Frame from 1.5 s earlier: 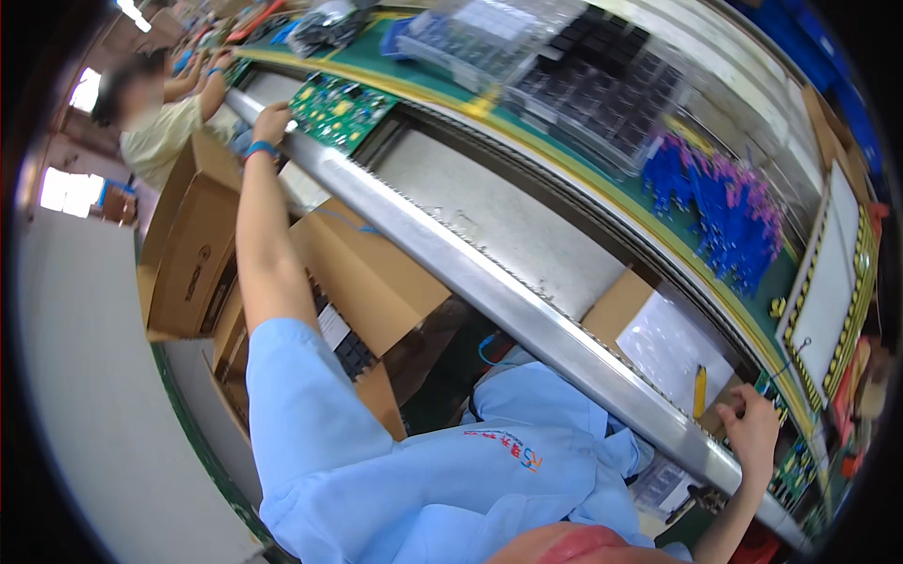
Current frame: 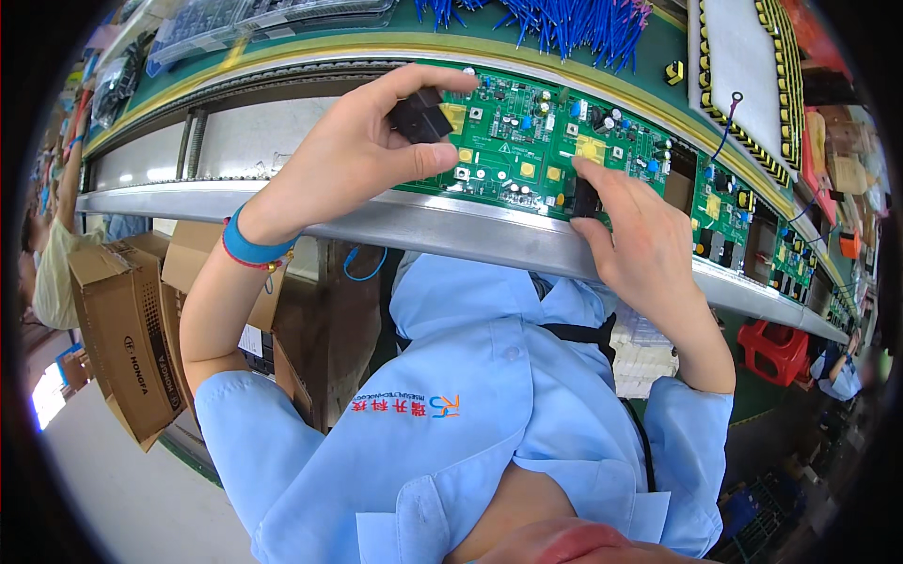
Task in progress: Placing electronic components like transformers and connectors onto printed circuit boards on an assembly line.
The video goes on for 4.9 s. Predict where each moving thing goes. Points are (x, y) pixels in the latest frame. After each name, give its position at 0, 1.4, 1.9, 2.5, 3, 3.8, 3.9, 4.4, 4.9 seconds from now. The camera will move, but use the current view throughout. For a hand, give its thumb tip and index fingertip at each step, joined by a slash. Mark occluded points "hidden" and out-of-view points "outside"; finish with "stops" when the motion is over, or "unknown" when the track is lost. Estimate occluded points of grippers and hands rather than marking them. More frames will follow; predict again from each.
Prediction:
black cube relay: (419, 117) (493, 176) stops
black cube relay: hidden hidden hidden (414, 149) (439, 172) (430, 166) stops
black cube relay: hidden hidden hidden (376, 157) (397, 140) (435, 112) (427, 88) outside outside
black cube relay: hidden hidden hidden hidden hidden (651, 234) (650, 235) (590, 118) outside
left hand: (451, 165)/(464, 103) outside unknown
right hand: (588, 221)/(582, 169) (532, 63)/(515, 16) outside outside (595, 2)/outside (630, 235)/(628, 173) (634, 236)/(631, 176) (574, 141)/(565, 97) outside

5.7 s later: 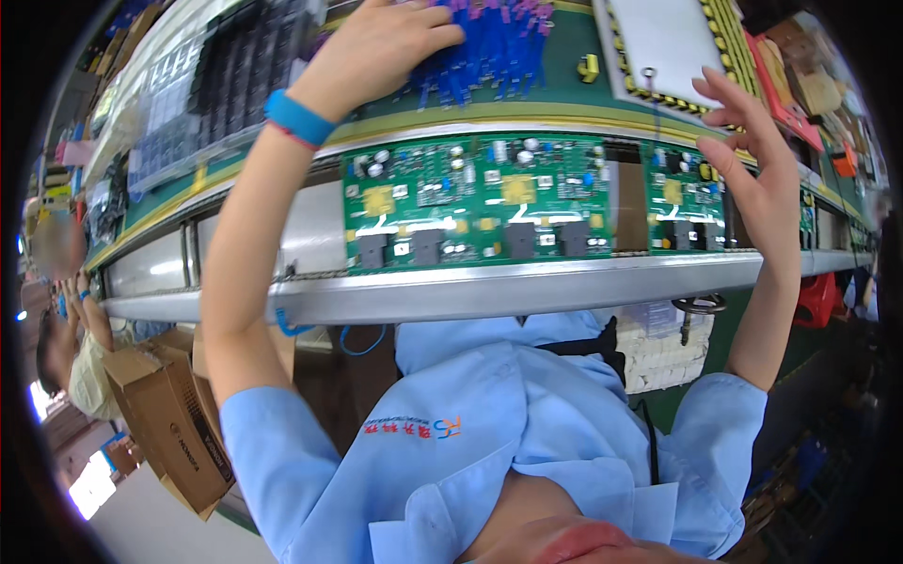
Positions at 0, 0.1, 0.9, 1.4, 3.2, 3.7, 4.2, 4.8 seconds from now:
blue wire with ring terminal: hidden hidden outside outside (478, 129) (497, 154) hidden hidden
yellow and black transformer: hidden hidden hidden hidden hidden (629, 166) (605, 162) (595, 161)
yellow and black transformer: hidden hidden hidden hidden hidden (654, 161) (635, 155) (617, 158)
left hand: (430, 39)/(466, 37) (418, 37)/(458, 39) outside outside (481, 116)/(482, 120) (491, 133)/(485, 129) (491, 128)/(483, 125) (534, 130)/(555, 112)
right hand: (707, 139)/(707, 76) (736, 145)/(739, 92) (750, 89)/(750, 68) outside unknown

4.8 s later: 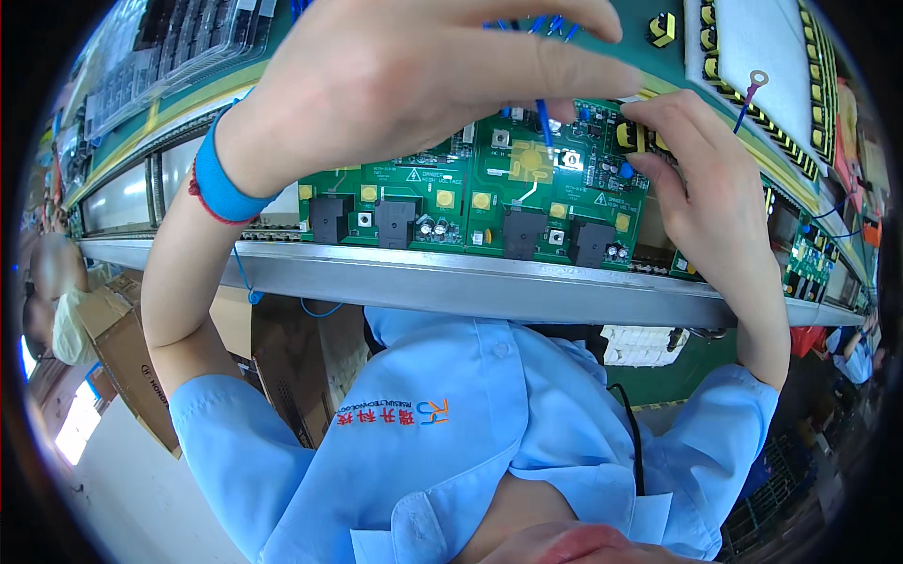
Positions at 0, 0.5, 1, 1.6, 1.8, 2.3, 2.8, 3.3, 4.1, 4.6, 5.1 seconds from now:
green circuit board panel: (473, 183) (473, 183) (473, 183) (473, 183) (473, 183) (473, 183) (456, 175) (473, 164) (746, 258) (802, 240) (811, 329)
green circuit board panel: hidden hidden hidden (119, 203) (119, 203) (119, 203) (119, 203) (119, 203) (119, 203) (126, 207) (161, 173)
blue wire with ring terminal: (543, 120) (358, 37) (324, 5) (322, 16) (321, 20) (312, 40) (305, 60) hidden hidden hidden hidden
yellow and black transformer: (632, 137) (610, 134) (610, 134) (610, 134) (610, 134) (610, 134) (610, 134) (610, 134) hidden hidden hidden
yellow and black transformer: (663, 142) (671, 121) (556, 125) (524, 119) (530, 114) (435, 107) (434, 104) hidden hidden hidden hidden
left hand: (566, 90)/(609, 71) (333, 49)/(308, 48) (309, 69)/(300, 70) (291, 68)/(280, 69) (311, 92)/(300, 94) (266, 110)/(261, 81) (302, 161)/(294, 149) (424, 147)/(393, 148) unknown
right hand: (641, 157)/(634, 115) (650, 156)/(629, 103) (532, 177)/(521, 129) (528, 158)/(496, 108) (548, 143)/(496, 104) (475, 124)/(404, 73) (469, 116)/(387, 66) (435, 268)/(347, 256) (631, 216)/(612, 207) (736, 239)/(728, 228) (682, 114)/(680, 83)

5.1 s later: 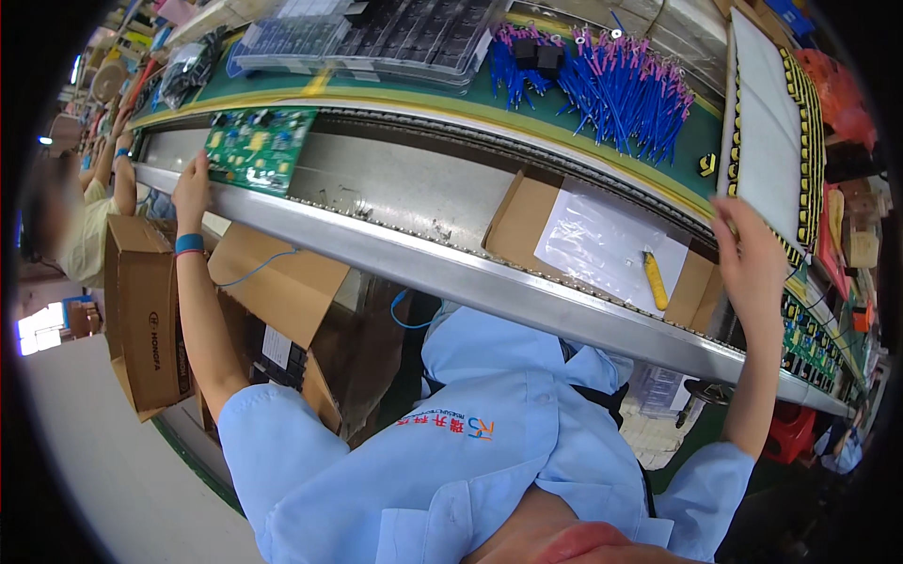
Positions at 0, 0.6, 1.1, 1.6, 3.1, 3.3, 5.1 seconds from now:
green circuit board panel: (260, 148) (495, 198) (573, 220) (579, 234) stops
black cube relay: (525, 52) (525, 52) (528, 62) (532, 71) (516, 253) (529, 255) (529, 255)
black cube relay: (547, 58) (584, 56) (608, 275) (599, 277) (606, 282) stops
left hand: (201, 156)/(202, 158) (405, 241)/(413, 198) (487, 269)/(512, 214) (514, 62)/(519, 43) (492, 267)/(532, 232) (514, 159)/(536, 134) (459, 259)/(496, 222)
right hand: (716, 223)/(717, 203) (584, 67)/(583, 41) (609, 296)/(608, 255) (607, 308)/(611, 258) (662, 246)/(665, 211) (662, 249)/(665, 214) unknown

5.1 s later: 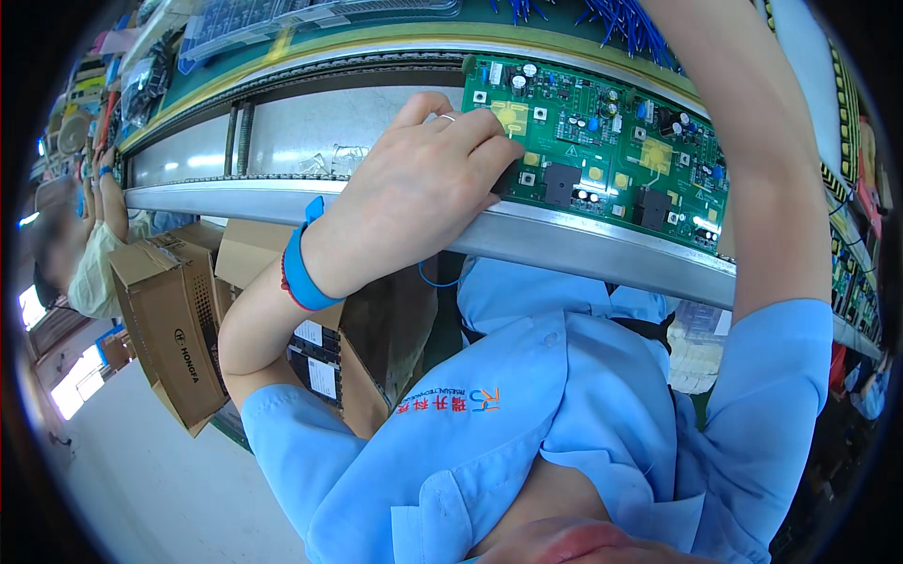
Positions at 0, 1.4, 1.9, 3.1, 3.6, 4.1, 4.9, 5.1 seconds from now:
black cube relay: (504, 178) (527, 175) stops
blue wire with ring terminal: hidden hidden hidden (689, 103) (678, 114) (683, 128) (686, 108) (686, 108)
blue wire with ring terminal: hidden hidden hidden (536, 15) (540, 14) (544, 15) (712, 86) (672, 69)
yellow and black transformer: hidden hidden hidden hidden hidden (844, 110) (738, 156) (738, 157)
yellow and black transformer: hidden hidden hidden hidden hidden (853, 135) (761, 176) (756, 174)
left hand: (483, 202)/(522, 155) (526, 50)/(525, 44) (606, 19)/(627, 17) (662, 85)/(680, 85) (654, 90)/(663, 86) (669, 101)/(664, 91) (724, 103)/(753, 82) (713, 40)/(711, 3)

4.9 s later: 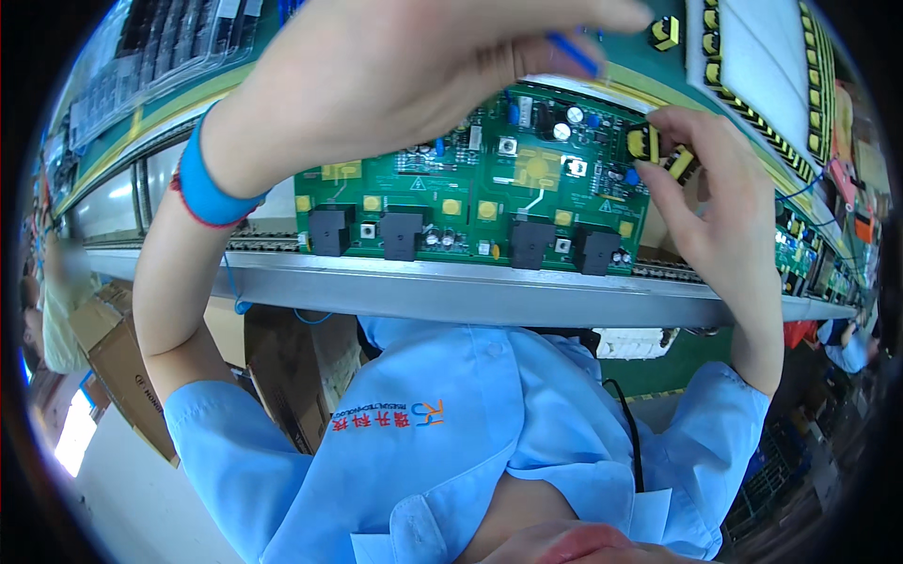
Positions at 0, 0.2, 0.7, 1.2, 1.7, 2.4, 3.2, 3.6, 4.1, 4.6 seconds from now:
green circuit board panel: (476, 180) (476, 180) (476, 180) (476, 180) (476, 180) (484, 175) (483, 169) (491, 170) (500, 173) (503, 160)
blue wire with ring terminal: (571, 54) (495, 44) (335, 58) (338, 16) (304, 60) stops
yellow and black transformer: (681, 165) (676, 161) (703, 160) (633, 154) (495, 127) (442, 114) (443, 101) (446, 104) (459, 106) hidden
left hand: (593, 78)/(642, 35) outside (308, 73)/(296, 69) (280, 88)/(275, 95) (272, 77)/(278, 58) (310, 186)/(297, 171) (314, 184)/(296, 171) (321, 183)/(301, 172) (321, 178)/(301, 168) (422, 135)/(419, 105)
right hand: (657, 168)/(662, 123) (654, 166)/(660, 128) (671, 175)/(675, 132) (630, 153)/(607, 140) (521, 140)/(465, 113) (482, 128)/(407, 78) (479, 117)/(413, 66) (482, 113)/(417, 74) (483, 127)/(447, 88) (517, 234)/(487, 198)

